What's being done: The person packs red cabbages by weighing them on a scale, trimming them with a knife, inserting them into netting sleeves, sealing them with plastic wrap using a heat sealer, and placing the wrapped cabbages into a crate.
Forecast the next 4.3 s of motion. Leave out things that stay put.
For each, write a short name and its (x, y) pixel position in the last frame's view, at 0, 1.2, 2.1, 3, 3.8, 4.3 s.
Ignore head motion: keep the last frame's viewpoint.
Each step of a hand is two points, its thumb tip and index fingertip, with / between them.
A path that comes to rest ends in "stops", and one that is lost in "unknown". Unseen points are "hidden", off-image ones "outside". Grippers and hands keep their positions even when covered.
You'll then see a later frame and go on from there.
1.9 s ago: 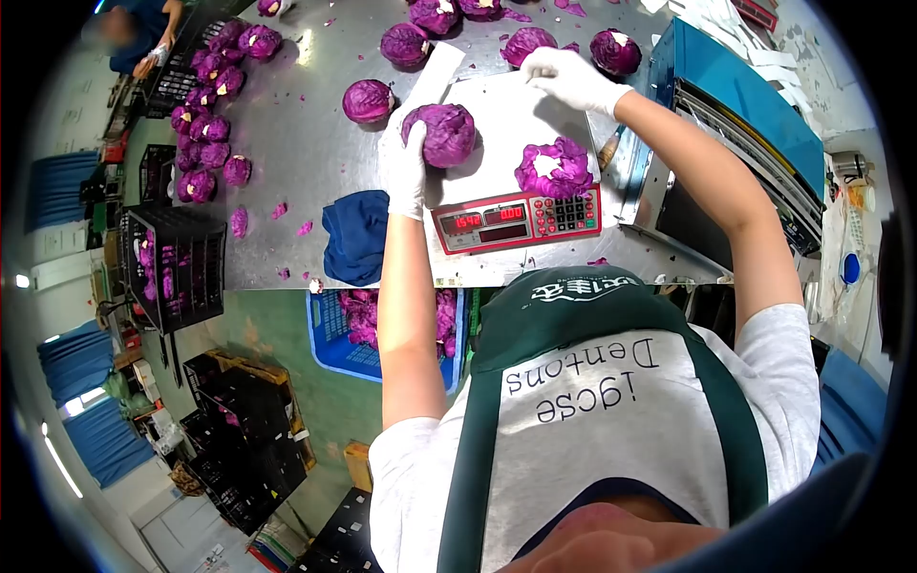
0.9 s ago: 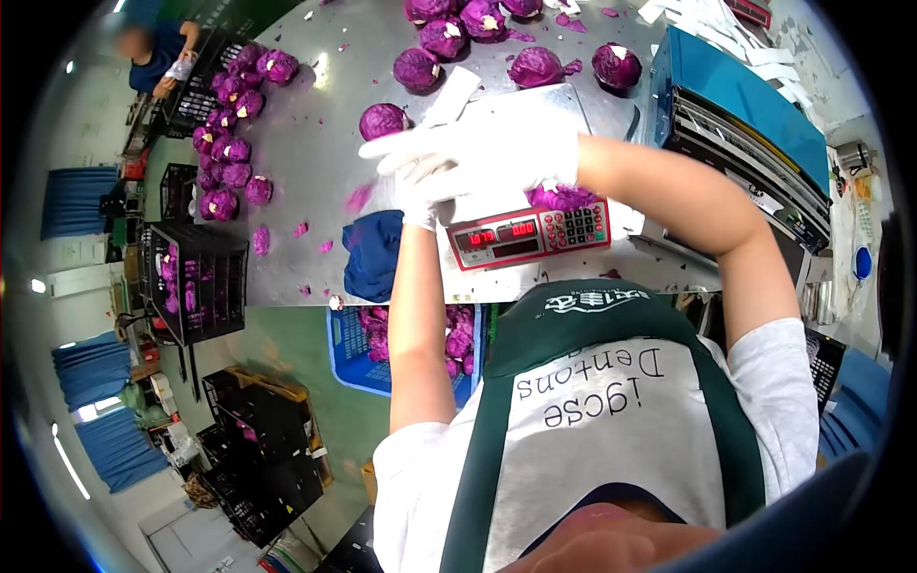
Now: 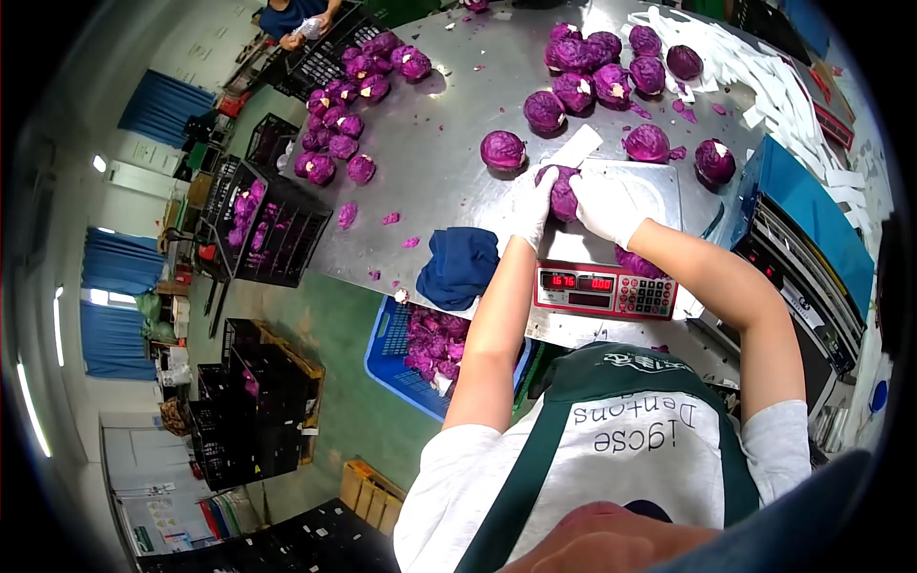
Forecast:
red cabbage: (562, 193) (557, 208) (557, 230) (562, 227) stops
white foam net sleeve: (570, 153) (544, 164) (560, 190) (550, 183) stops
left hand: (555, 172)/(555, 170) (548, 205)/(542, 191) (579, 247)/(550, 214) (583, 236)/(549, 210) (570, 235)/(544, 212) (573, 225)/(551, 210)
right hand: (583, 201)/(579, 188) (589, 212)/(578, 192) (578, 237)/(579, 232) (583, 226)/(585, 228) (583, 231)/(584, 229) (592, 216)/(590, 222)

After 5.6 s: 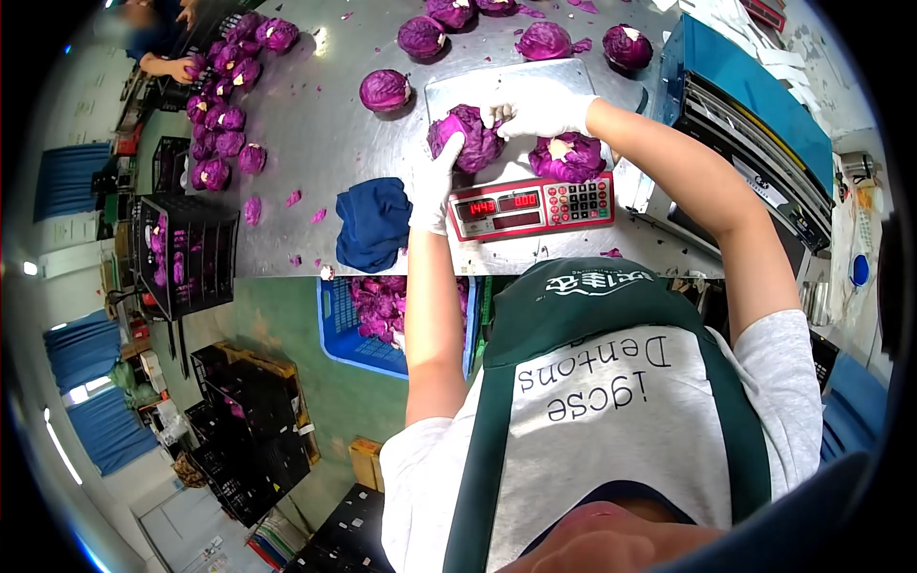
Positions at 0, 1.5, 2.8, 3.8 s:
red cabbage: (464, 139) (476, 128) (483, 126) (483, 126)
red cabbage: (567, 156) (559, 116) (561, 125) (561, 125)
white foam net sleeve: hidden (462, 76) (653, 263) (577, 183)
left hand: (460, 135)/(452, 125) (460, 126)/(445, 113) (586, 258)/(613, 240) (525, 180)/(523, 169)
right hand: (502, 132)/(491, 122) (554, 148)/(575, 97) (582, 221)/(566, 223) (637, 171)/(642, 164)

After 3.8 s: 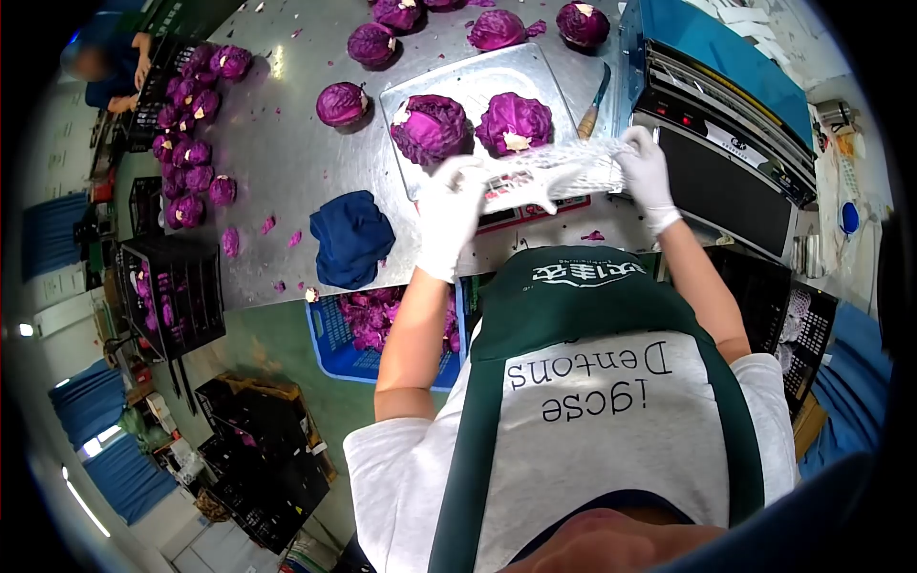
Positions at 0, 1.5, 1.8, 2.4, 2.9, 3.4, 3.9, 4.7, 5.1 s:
red cabbage: (430, 129) (430, 129) (430, 129) (461, 140) (446, 140) (462, 138) (742, 20) (751, 42) (751, 42)
red cabbage: (514, 125) (514, 125) (514, 125) (515, 127) (506, 123) (520, 154) (761, 62) (757, 79) (757, 79)
white foam net sleeve: (545, 173) (468, 130) (470, 122) (487, 131) (474, 132) (486, 150) (743, 39) (755, 60) (755, 60)
left hand: (489, 178)/(486, 167) (443, 183)/(455, 161) (409, 174)/(431, 173) (435, 111)/(442, 108) (432, 143)/(418, 120) (422, 112)/(447, 103) outside (698, 66)/(717, 71) (693, 79)/(705, 86)
right hand: (606, 150)/(611, 143) (540, 148)/(532, 144) (545, 119)/(549, 121) (550, 85)/(528, 88) (552, 142)/(544, 118) (537, 165)/(535, 115) (773, 76)/(771, 62) (802, 139)/(797, 130) (790, 145)/(788, 141)

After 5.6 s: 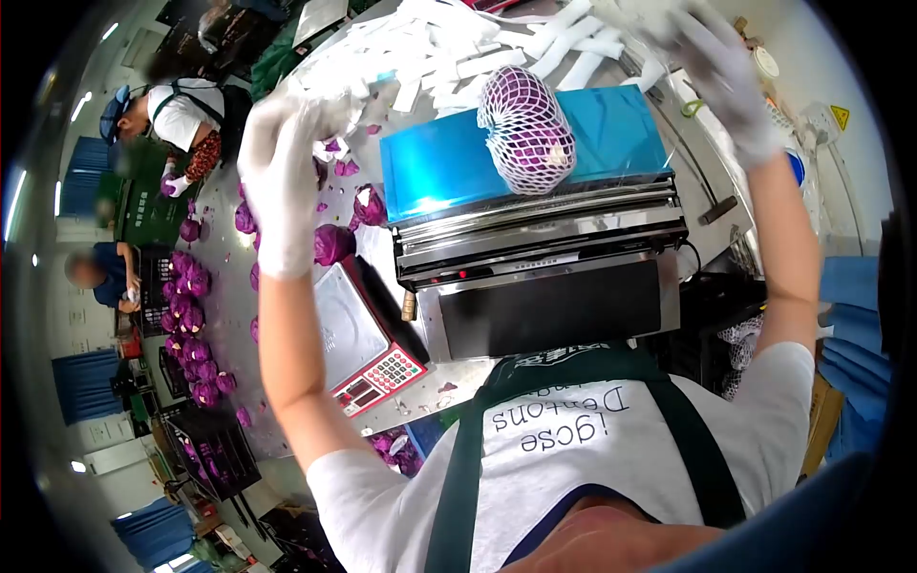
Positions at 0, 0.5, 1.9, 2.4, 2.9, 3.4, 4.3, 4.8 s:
red cabbage: (517, 105) (506, 106) (534, 345) (563, 343) (598, 341) (598, 460) (578, 489) (762, 439)
red cabbage: (536, 153) (529, 160) (532, 384) (552, 387) (572, 385) (566, 466) (521, 459) (727, 445)
white foam net sleeve: (527, 129) (519, 134) (534, 363) (558, 364) (585, 362) (582, 463) (548, 473) (746, 442)
sheet of clear plastic wrap: (502, 79) (519, 140) (531, 363) (552, 366) (569, 347) (596, 462) (552, 481) (749, 445)
left hand: (323, 113)/(331, 109) (504, 160)/(493, 137) (428, 363)/(453, 361) (425, 379)/(443, 381) (563, 363)/(577, 370) (630, 400)/(649, 417) (520, 490)/(545, 460) (654, 440)/(662, 418)
right hand: (652, 46)/(633, 28) (530, 149)/(537, 79) (629, 359)/(613, 362) (661, 359)/(654, 363) (635, 399)/(630, 405) (697, 544)/(684, 538) (542, 435)/(530, 437) (763, 439)/(754, 421)

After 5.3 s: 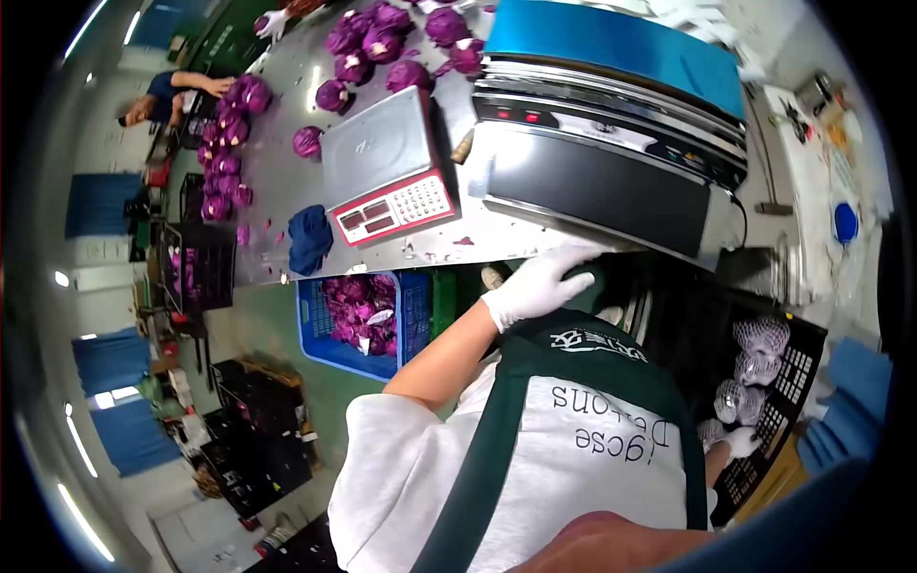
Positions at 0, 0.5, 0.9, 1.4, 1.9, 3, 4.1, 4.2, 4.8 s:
leafy red cabbage: (345, 39) (345, 39) (345, 39) (345, 39) (345, 39) (345, 39) (339, 41) (339, 42) (338, 70)
left hand: (584, 279)/(594, 249) (354, 195)/(360, 181) (316, 168)/(321, 157) (319, 151)/(326, 142) (316, 153)/(325, 146) (319, 156)/(328, 147) (331, 177)/(329, 167) (330, 177)/(328, 168) (312, 172)/(311, 167)
right hand: (760, 422)/(761, 429) (411, 72)/(424, 47) (364, 42)/(395, 25) (367, 43)/(396, 34) (402, 14)/(416, 11) (388, 82)/(406, 61) (326, 52)/(333, 23) (325, 54)/(332, 23) (299, 45)/(315, 57)

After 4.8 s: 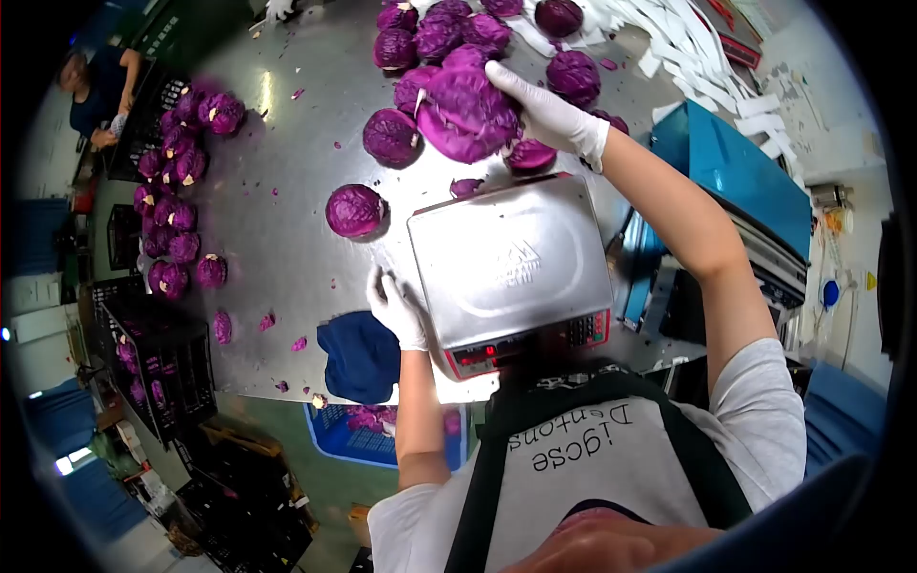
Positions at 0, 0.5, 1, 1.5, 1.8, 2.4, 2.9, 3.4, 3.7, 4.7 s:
leafy red cabbage: (467, 113) (471, 256) (467, 269) (505, 282) (520, 282) (531, 271) (519, 276) (542, 280) (547, 291) (526, 289)
wooden-handled knife: hidden hidden (625, 239) (619, 262) (569, 255) (577, 314) (578, 329) (566, 284) (592, 332) (554, 286)
left hand: (390, 278)/(380, 266) (450, 275)/(493, 248) (438, 297)/(481, 268) (534, 323)/(481, 280) (548, 333)/(489, 278) (521, 331)/(492, 289) (546, 341)/(487, 292) (523, 332)/(502, 296) (540, 353)/(509, 309) (559, 353)/(492, 287)
right hand: (492, 60)/(459, 84) (623, 220)/(622, 200) (607, 250)/(614, 243) (624, 309)/(626, 260) (568, 301)/(567, 271) (578, 279)/(565, 302) (572, 293)/(555, 304) (574, 280)/(559, 284) (573, 281)/(554, 300) (566, 290)/(552, 299)

